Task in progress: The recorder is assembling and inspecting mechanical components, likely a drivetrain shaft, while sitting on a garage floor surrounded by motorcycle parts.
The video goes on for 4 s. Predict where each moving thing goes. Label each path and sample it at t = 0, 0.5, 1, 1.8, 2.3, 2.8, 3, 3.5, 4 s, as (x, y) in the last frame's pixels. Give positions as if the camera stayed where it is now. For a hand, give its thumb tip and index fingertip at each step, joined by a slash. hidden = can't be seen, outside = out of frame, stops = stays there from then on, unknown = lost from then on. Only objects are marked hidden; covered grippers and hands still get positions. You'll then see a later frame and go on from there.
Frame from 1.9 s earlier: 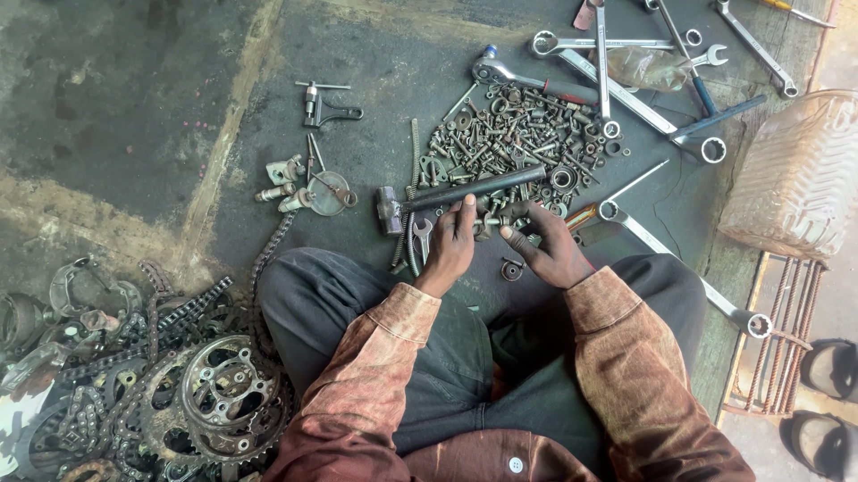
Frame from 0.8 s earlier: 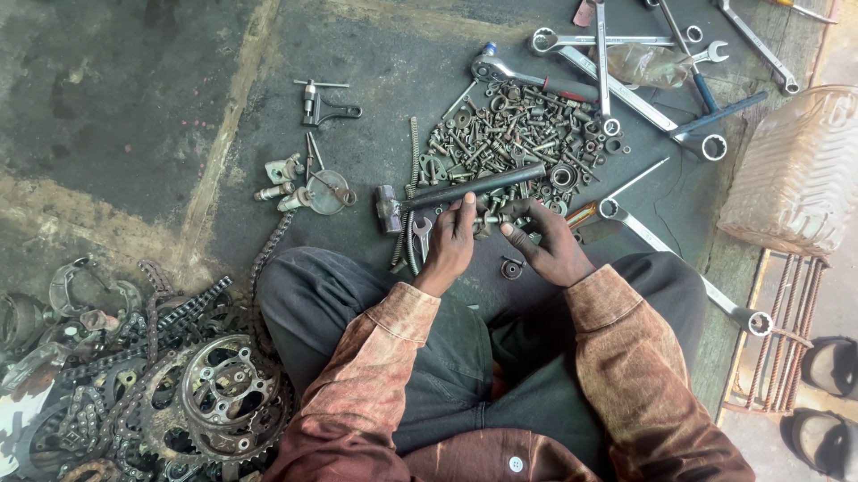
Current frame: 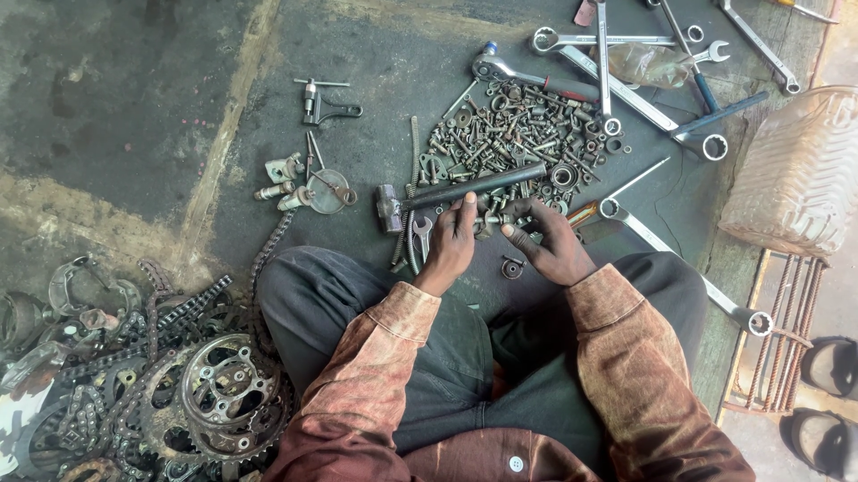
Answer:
small metal bolt and bracket assembly: (491, 220) (492, 219) (493, 218) (497, 217) (503, 202) (523, 190) stops
left hand: (472, 197)/(475, 230) (472, 198)/(475, 231) (473, 195)/(472, 231) (480, 208)/(494, 210) (487, 189)/(489, 186) (506, 194)/(507, 183) (508, 197)/(508, 185) (503, 194)/(501, 183) (500, 191)/(495, 180)
right hand: (504, 233)/(506, 219) (506, 231)/(506, 219) (507, 232)/(506, 214) (510, 231)/(521, 205) (516, 209)/(518, 197) (540, 196)/(537, 174) (542, 196)/(536, 181) (536, 202)/(531, 181) (531, 209)/(533, 184)

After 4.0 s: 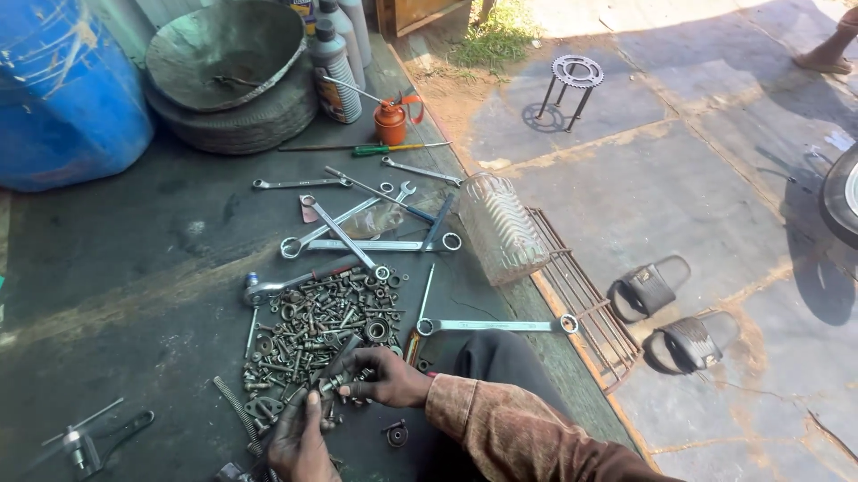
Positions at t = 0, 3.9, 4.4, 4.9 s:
small metal bolt and bracket assembly: (330, 386) (351, 379) (356, 385) (352, 389)
right hand: (343, 396)/(332, 375) (347, 360)/(337, 379) (349, 366)/(352, 389) (350, 369)/(342, 385)

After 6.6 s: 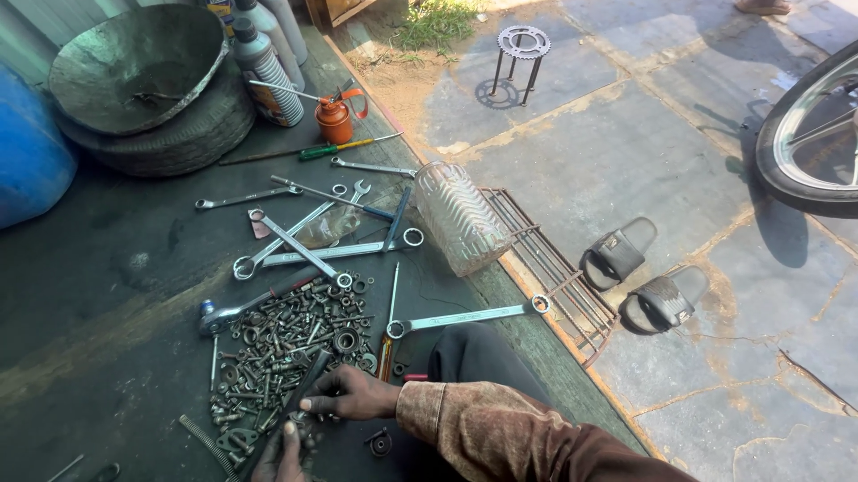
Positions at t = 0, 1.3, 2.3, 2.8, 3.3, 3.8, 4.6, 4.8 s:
small metal bolt and bracket assembly: (299, 420) (297, 419) (307, 398) (298, 413) stops
left hand: (286, 452)/(292, 448) (284, 417)/(289, 410) (312, 419)/(303, 410) (295, 430)/(283, 414) (298, 429)/(288, 408) (297, 429)/(276, 403) (286, 423)/(289, 417) (285, 428)/(281, 424)
right hand: (305, 407)/(305, 408) (308, 425)/(301, 414) (318, 427)/(323, 413) (307, 419)/(300, 399) (312, 423)/(308, 396) (305, 428)/(305, 392) (310, 431)/(308, 410) (306, 431)/(301, 416)

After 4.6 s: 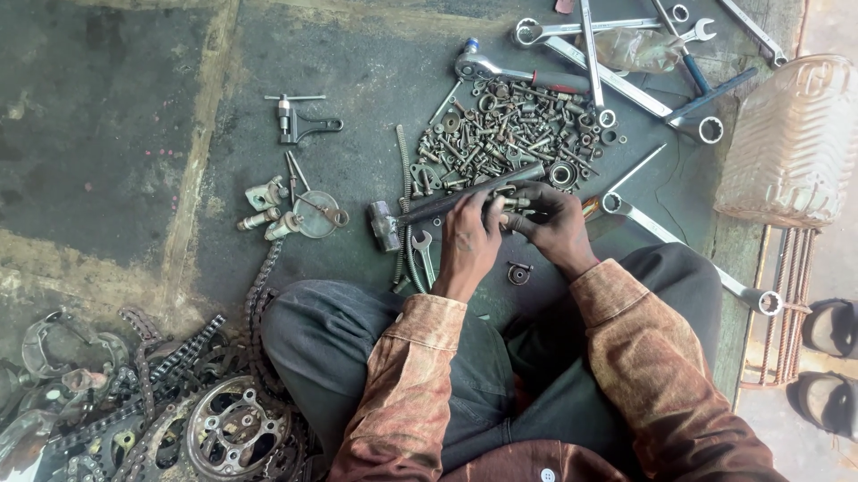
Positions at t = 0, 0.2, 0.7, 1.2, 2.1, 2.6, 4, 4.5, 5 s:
left hand: (498, 197)/(496, 193) (491, 200)/(484, 192) (504, 207)/(495, 176) (499, 195)/(493, 177) (513, 195)/(492, 181) (513, 198)/(503, 166) (502, 190)/(497, 185) (480, 181)/(499, 190) (493, 182)/(515, 182)
right hand: (504, 219)/(512, 201) (508, 217)/(507, 201) (518, 204)/(511, 203) (520, 202)/(509, 204) (512, 214)/(496, 213) (525, 205)/(504, 200) (509, 215)/(500, 210) (509, 216)/(497, 224) (514, 217)/(496, 226)

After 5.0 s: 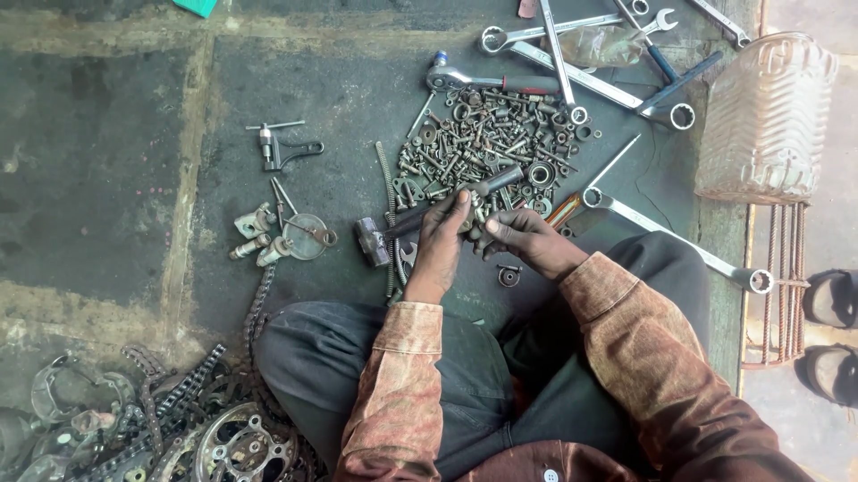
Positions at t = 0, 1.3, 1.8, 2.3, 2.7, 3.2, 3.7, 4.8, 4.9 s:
left hand: (466, 193)/(489, 191) (478, 201)/(471, 176) (465, 197)/(463, 176) (470, 199)/(470, 179) (468, 197)/(467, 176) (466, 197)/(464, 177) (466, 196)/(462, 177) (467, 208)/(461, 192) (469, 211)/(463, 198)
right hand: (494, 224)/(478, 235) (491, 216)/(486, 211) (494, 213)/(483, 222) (499, 205)/(483, 227) (497, 205)/(485, 220) (499, 203)/(487, 218) (497, 206)/(485, 214) (489, 220)/(485, 216) (491, 217)/(486, 210)

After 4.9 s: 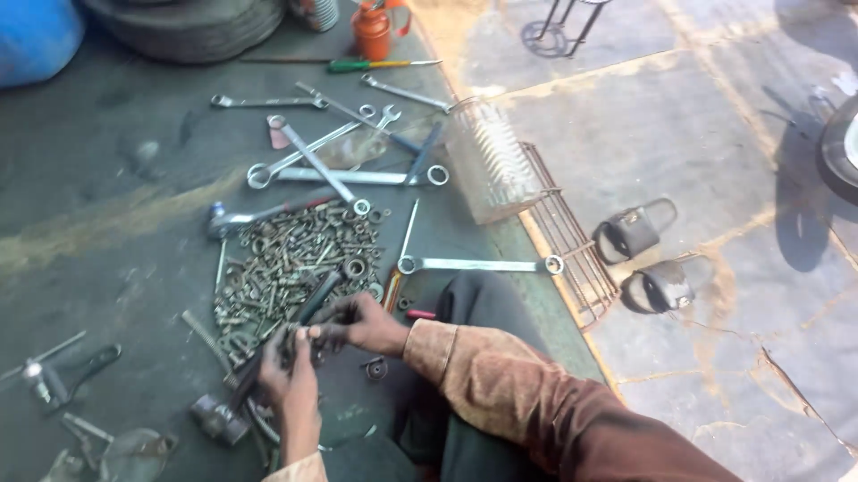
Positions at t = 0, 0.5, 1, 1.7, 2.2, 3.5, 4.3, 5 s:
small metal bolt and bracket assembly: (307, 335) (310, 346) (306, 344) (309, 338) (319, 331) (321, 324) (321, 320) (316, 316)
right hand: (316, 332)/(313, 327) (321, 355)/(309, 343) (316, 350)/(309, 341) (321, 350)/(320, 331) (328, 326)/(326, 318) (330, 319)/(326, 313) (332, 319)/(328, 310) (331, 312)/(325, 309)

